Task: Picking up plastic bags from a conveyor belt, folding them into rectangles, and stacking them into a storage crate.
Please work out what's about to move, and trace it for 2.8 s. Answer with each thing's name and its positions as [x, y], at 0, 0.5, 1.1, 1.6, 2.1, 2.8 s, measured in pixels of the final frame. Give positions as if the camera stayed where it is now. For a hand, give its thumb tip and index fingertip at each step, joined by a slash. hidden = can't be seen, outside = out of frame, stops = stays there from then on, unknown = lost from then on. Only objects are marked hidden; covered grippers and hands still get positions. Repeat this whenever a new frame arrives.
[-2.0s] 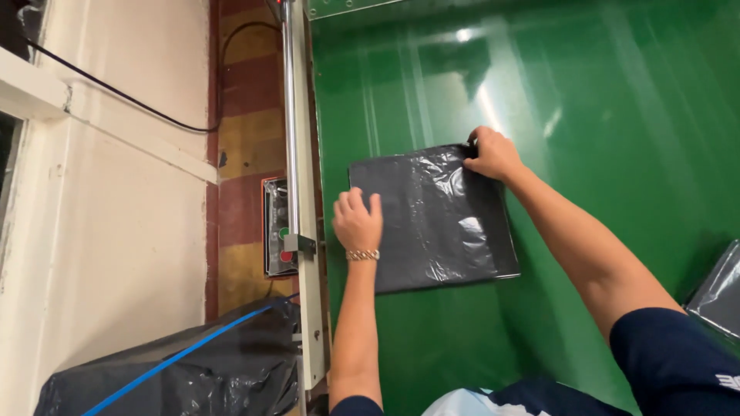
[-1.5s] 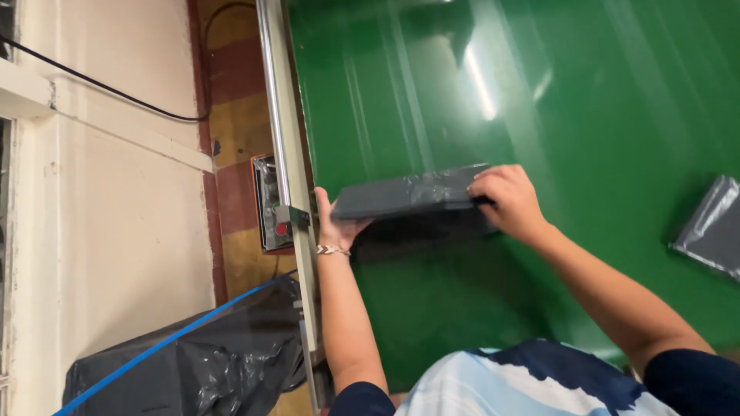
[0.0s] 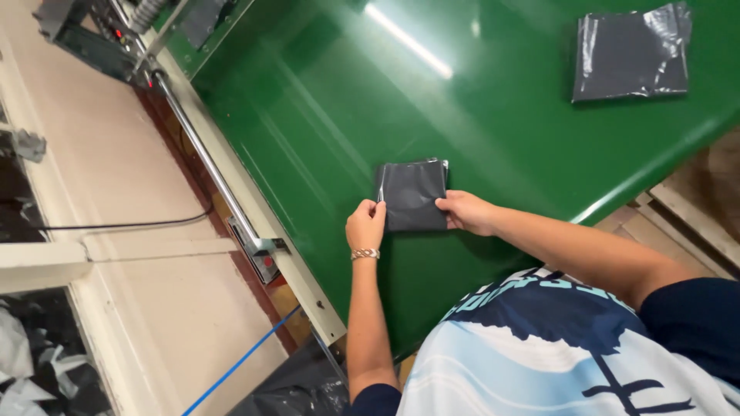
black plastic bag: [413, 195] [457, 175] [631, 46] [626, 56] outside outside
black plastic bag: [631, 53] [631, 53] [618, 71] [608, 86] outside outside
left hand: [385, 203]/[378, 212] [431, 180]/[423, 182] [592, 41]/[572, 52] [593, 52]/[560, 50] outside outside
right hand: [432, 200]/[426, 200] [472, 181]/[475, 175] [668, 31]/outside [675, 39]/outside outside outside

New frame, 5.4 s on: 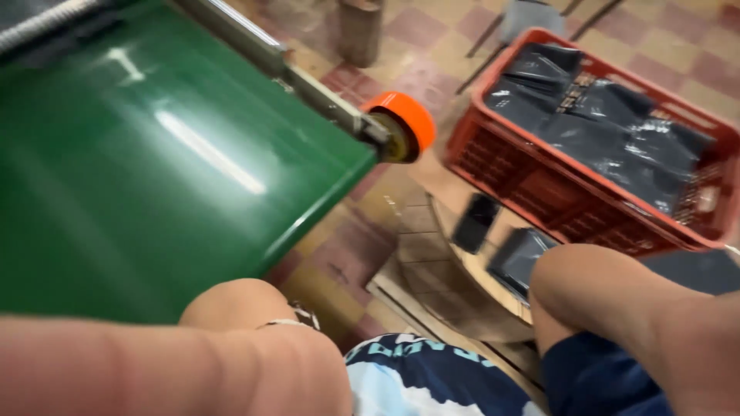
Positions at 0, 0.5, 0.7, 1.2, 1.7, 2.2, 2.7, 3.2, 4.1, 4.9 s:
black plastic bag: hidden [58, 102] [58, 102] [58, 102] [220, 172] [215, 166] [202, 173] [229, 185] [235, 202] [228, 204]

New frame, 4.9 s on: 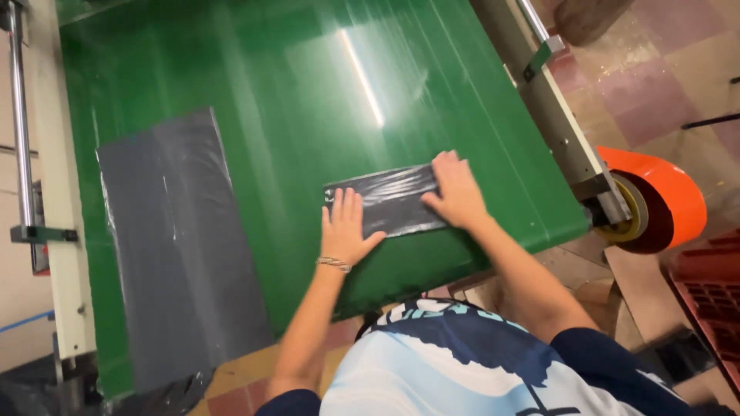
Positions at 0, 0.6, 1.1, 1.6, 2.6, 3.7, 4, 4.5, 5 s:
black plastic bag: [391, 201] [412, 217] [424, 200] [411, 210] stops
black plastic bag: [183, 248] [183, 248] [183, 248] [183, 248] [166, 236] [203, 203] [201, 202] [172, 232] [163, 255]
left hand: [384, 235]/[361, 197] [397, 228]/[397, 236] [399, 188]/[384, 195] [336, 277]/[306, 258] [154, 369]/[153, 353] [105, 184]/[102, 185] [122, 179]/[113, 178] [68, 228]/[110, 218] [112, 235]/[103, 226]
right hand: [419, 195]/[431, 159] [410, 266]/[395, 258] [453, 209]/[436, 211] [362, 283]/[354, 270] [220, 331]/[215, 328] [178, 141]/[184, 124] [197, 146]/[203, 136] [206, 237]/[182, 230] [146, 292]/[150, 280]

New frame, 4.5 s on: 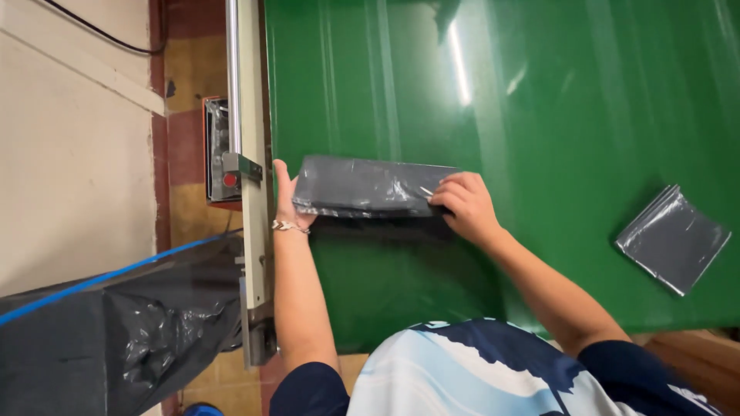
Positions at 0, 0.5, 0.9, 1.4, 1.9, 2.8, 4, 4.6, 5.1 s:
black plastic bag: [673, 239] [673, 239] [673, 239] [673, 239] [673, 239] [673, 239] hidden [692, 265] outside
black plastic bag: [372, 191] [367, 215] [368, 217] [411, 206] [407, 205] [440, 222] [644, 231] [649, 234] outside
left hand: [280, 162]/[318, 161] [318, 180]/[305, 166] [311, 185]/[304, 181] [417, 211]/[401, 180] [371, 260]/[362, 244] [421, 215]/[409, 217] [678, 219]/[656, 212] [683, 235]/[676, 224] outside
right hand: [441, 212]/[431, 201] [414, 268]/[405, 252] [439, 214]/[447, 207] [385, 214]/[392, 177] [421, 226]/[422, 189] [469, 247]/[461, 245] [710, 252]/outside [712, 265]/outside outside

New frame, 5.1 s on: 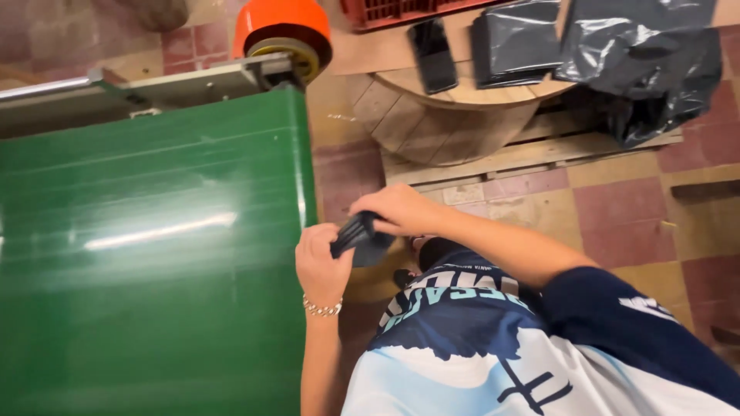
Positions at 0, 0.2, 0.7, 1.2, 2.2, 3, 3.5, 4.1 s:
black plastic bag: [357, 199] [412, 181] hidden hidden hidden hidden hidden hidden
black plastic bag: [362, 237] [418, 195] [536, 50] hidden hidden hidden hidden hidden
stack of folded black bags: [517, 44] [517, 44] [517, 44] [503, 57] [500, 68] [550, 59] outside outside
left hand: [346, 232]/[333, 234] [392, 196]/[360, 179] [500, 68]/[494, 65] [511, 34]/[491, 13] [507, 17]/[466, 33] [567, 2]/outside outside [489, 20]/[484, 15]
right hand: [368, 221]/[350, 207] [439, 173]/[438, 167] [571, 30]/[570, 21] [548, 6]/[553, 12] [546, 12]/[554, 18] [607, 8]/outside outside outside

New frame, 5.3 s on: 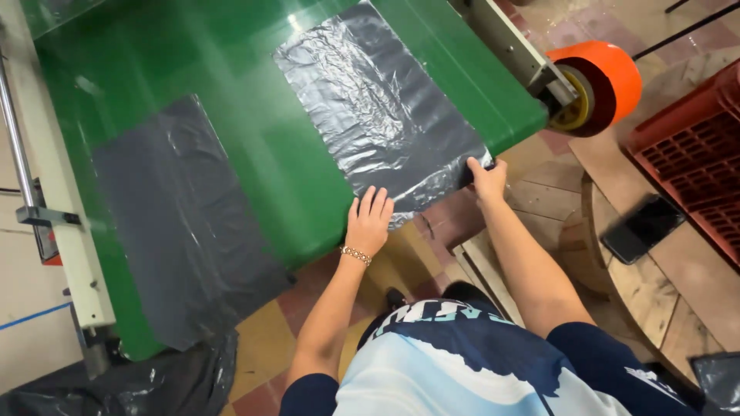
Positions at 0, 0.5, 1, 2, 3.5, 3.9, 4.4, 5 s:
black plastic bag: [379, 116] [367, 112] [357, 95] [357, 90] [375, 142] [382, 141] [372, 145] [372, 145]
left hand: [386, 212]/[390, 200] [380, 230]/[380, 222] [290, 106]/[285, 111] [332, 108]/[351, 106] [370, 195]/[364, 194] [357, 143]/[357, 150] [288, 198]/[278, 201] [169, 272]/[179, 271]
right hand: [468, 158]/[495, 160] [491, 157]/[496, 141] [395, 41]/[396, 48] [368, 69]/[368, 62] [372, 200]/[358, 180] [403, 153]/[397, 153] [366, 196]/[358, 190] [226, 296]/[227, 293]

